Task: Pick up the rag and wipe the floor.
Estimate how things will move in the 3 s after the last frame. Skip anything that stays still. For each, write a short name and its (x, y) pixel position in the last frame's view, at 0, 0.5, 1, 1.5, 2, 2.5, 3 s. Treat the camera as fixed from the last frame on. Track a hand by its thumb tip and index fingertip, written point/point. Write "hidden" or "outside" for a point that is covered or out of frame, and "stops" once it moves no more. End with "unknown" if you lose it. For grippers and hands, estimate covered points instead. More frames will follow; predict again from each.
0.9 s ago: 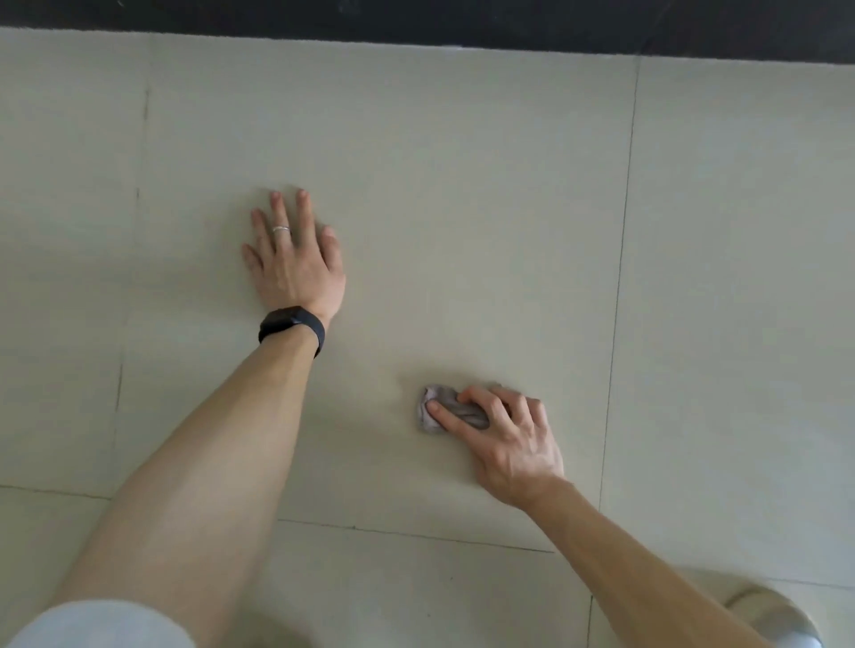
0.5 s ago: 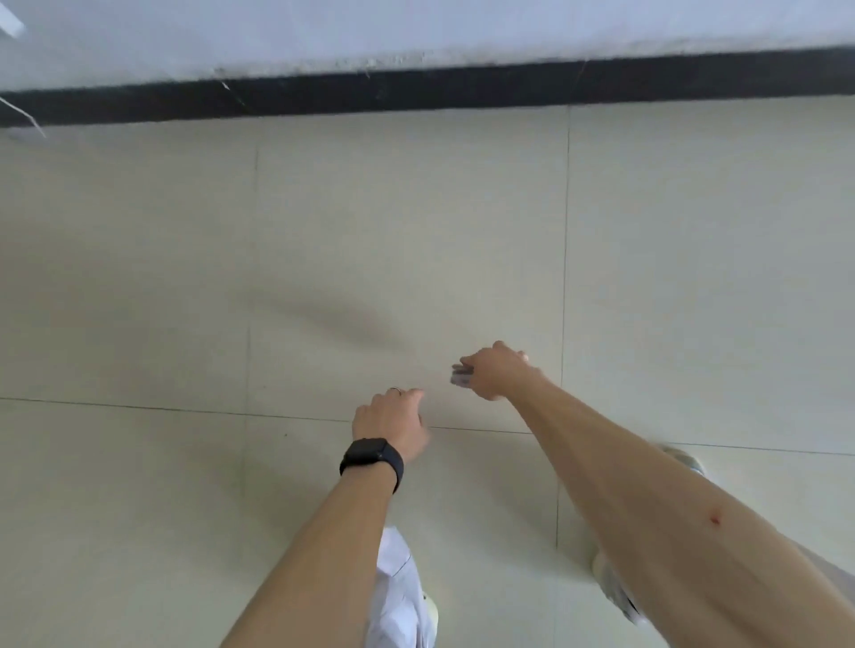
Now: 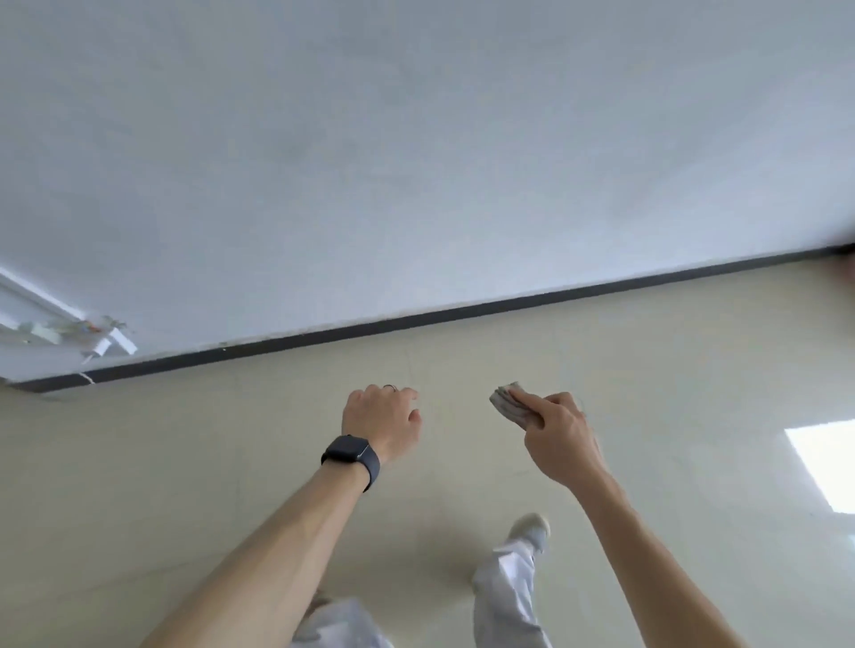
small grey rag: (512, 405) outside hidden hidden outside outside outside
left hand: (413, 407)/(415, 393) outside unknown
right hand: (534, 414)/(507, 385) outside unknown

